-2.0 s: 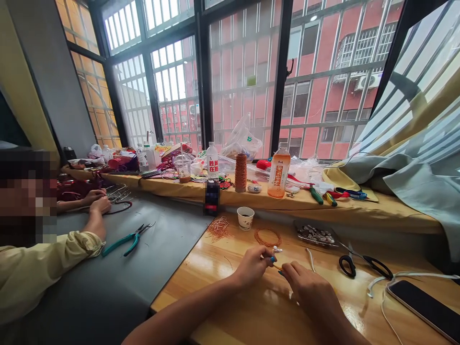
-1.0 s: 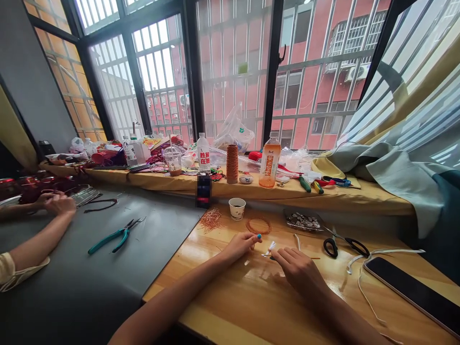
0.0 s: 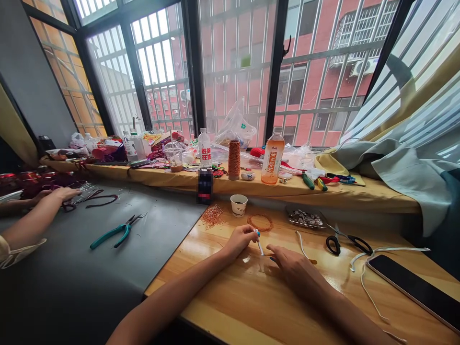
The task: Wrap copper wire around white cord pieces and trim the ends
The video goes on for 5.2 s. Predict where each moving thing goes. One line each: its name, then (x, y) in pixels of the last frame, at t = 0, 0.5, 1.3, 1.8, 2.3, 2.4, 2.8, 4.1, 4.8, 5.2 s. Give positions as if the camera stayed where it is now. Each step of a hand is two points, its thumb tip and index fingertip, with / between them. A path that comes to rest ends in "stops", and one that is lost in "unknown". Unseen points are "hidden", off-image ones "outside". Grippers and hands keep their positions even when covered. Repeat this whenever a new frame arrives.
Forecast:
left hand: (259, 235)/(258, 239) (260, 235)/(260, 238) (263, 235)/(260, 237) (266, 237)/(262, 239) (265, 237)/(262, 239) (264, 238)/(262, 239) (264, 239)/(262, 239) (261, 234)/(263, 233) (259, 248)/(264, 251) (257, 246)/(263, 249)
right hand: (276, 260)/(268, 256) (279, 259)/(270, 254) (276, 257)/(270, 255) (275, 258)/(270, 254) (275, 254)/(272, 250) (276, 254)/(272, 253) (278, 254)/(270, 250) (271, 249)/(277, 262) (275, 256)/(274, 265) (274, 251)/(277, 264)

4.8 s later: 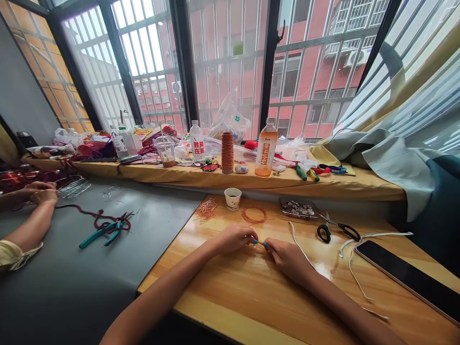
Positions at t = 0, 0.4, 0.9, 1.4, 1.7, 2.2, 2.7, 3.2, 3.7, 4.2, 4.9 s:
yellow tweezers: (261, 243) (261, 240) (265, 251) (310, 244) (297, 241) (277, 235) (284, 233) (280, 235) (275, 239) (275, 241) (293, 227)
short white cord piece: (255, 244) (255, 242) (257, 252) (259, 247) (260, 244) (263, 239) (268, 238) (267, 237) (267, 240) (265, 241) (260, 238)
left hand: (253, 239)/(258, 242) (250, 237)/(257, 241) (253, 246)/(259, 250) (237, 225)/(233, 229) (249, 224)/(243, 229) (265, 231)/(261, 241) (271, 242)/(271, 243) (268, 245)/(272, 250) (265, 249)/(267, 248) (266, 253)/(266, 238) (255, 238)/(264, 237)
right hand: (269, 246)/(268, 255) (267, 242)/(270, 254) (266, 247)/(276, 263) (300, 238)/(307, 249) (289, 218)/(286, 227) (266, 237)/(263, 241) (271, 234)/(270, 235) (269, 237)/(267, 240) (264, 245)/(268, 252) (265, 247)/(270, 251) (285, 228)/(285, 213)

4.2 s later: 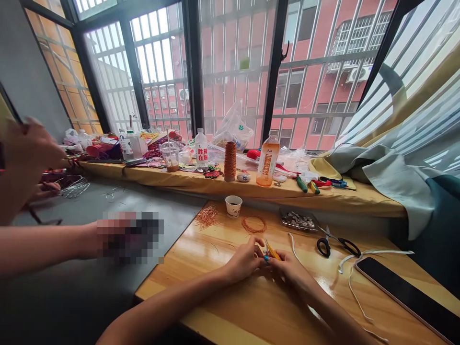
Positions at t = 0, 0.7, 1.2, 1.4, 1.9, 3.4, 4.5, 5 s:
yellow tweezers: (273, 252) (292, 239) (308, 248) (305, 252) (289, 254) (287, 255) (284, 259) (287, 253)
short white cord piece: (264, 251) (259, 248) (242, 250) (249, 255) (257, 263) (258, 264) (258, 261) hidden
left hand: (264, 263)/(265, 248) (254, 248)/(263, 247) (243, 235)/(245, 234) (247, 250)/(251, 251) (254, 256)/(257, 261) (256, 258)/(259, 263) stops
right hand: (263, 257)/(268, 262) (284, 239)/(284, 223) (291, 235)/(287, 238) (286, 236)/(273, 252) (263, 251)/(268, 252) (262, 251)/(270, 260) (262, 251)/(269, 262) (264, 251)/(272, 259)

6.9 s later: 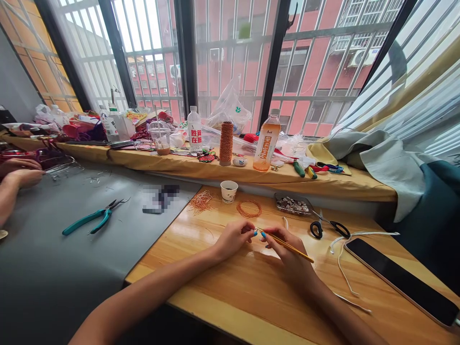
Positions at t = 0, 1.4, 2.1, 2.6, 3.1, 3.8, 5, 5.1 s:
yellow tweezers: (289, 246) (283, 263) (306, 243) (288, 240) (287, 243) (294, 242) (275, 248) (279, 252)
short white cord piece: (258, 231) (257, 236) (257, 235) (257, 240) (258, 244) (257, 240) (257, 235) (257, 235)
left hand: (256, 233)/(256, 233) (256, 234)/(257, 244) (246, 229)/(254, 225) (254, 241)/(261, 237) (255, 243)/(259, 242) (248, 238)/(256, 237) (253, 241)/(255, 243) (252, 237)/(257, 237)
right hand: (266, 235)/(261, 233) (262, 241)/(259, 245) (282, 225)/(282, 226) (267, 232)/(268, 232) (267, 235)/(267, 235) (272, 233)/(272, 232) (262, 237)/(259, 239) (263, 237)/(260, 240)

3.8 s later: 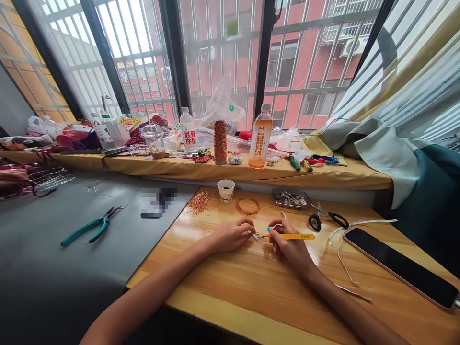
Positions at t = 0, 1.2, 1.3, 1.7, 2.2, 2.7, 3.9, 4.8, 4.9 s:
yellow tweezers: (292, 237) (274, 243) (278, 248) (287, 262) (278, 246) (285, 227) hidden hidden hidden
short white cord piece: (256, 237) (256, 232) (256, 232) (250, 218) (253, 230) hidden hidden hidden hidden
long white cord: (344, 288) (344, 288) (344, 288) (344, 288) (344, 288) (344, 288) (262, 231) (261, 223) (265, 228)
left hand: (246, 236)/(255, 235) (252, 238)/(255, 240) (251, 235)/(256, 234) (248, 220)/(251, 221) (251, 228)/(256, 224) (251, 225)/(255, 228) (256, 238)/(260, 222) (249, 225)/(251, 224) (250, 226)/(251, 226)
right hand: (270, 229)/(270, 228) (260, 233)/(257, 236) (261, 234)/(258, 236) (263, 239)/(258, 234) (258, 233)/(255, 238) (289, 223)/(284, 209) (270, 237)/(269, 242) (263, 233)/(260, 232) (262, 234)/(259, 225)

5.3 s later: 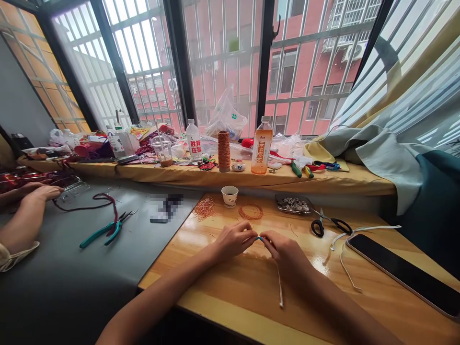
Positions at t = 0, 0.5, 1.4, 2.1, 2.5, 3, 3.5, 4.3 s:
long white cord: (278, 273) (261, 239) (258, 240) (304, 277) (289, 215) (259, 200) (259, 216) (262, 233)
left hand: (256, 238)/(257, 238) (257, 236)/(260, 237) (256, 237)/(257, 238) (250, 241)/(257, 241) (249, 226)/(249, 229) (250, 211)/(256, 201) (254, 216)/(259, 212) (256, 232)/(262, 231)
right hand: (263, 239)/(260, 241) (268, 239)/(261, 243) (262, 240)/(256, 245) (266, 242)/(261, 248) (278, 206)/(272, 209) (264, 203)/(257, 205) (263, 216)/(258, 220) (265, 236)/(263, 239)

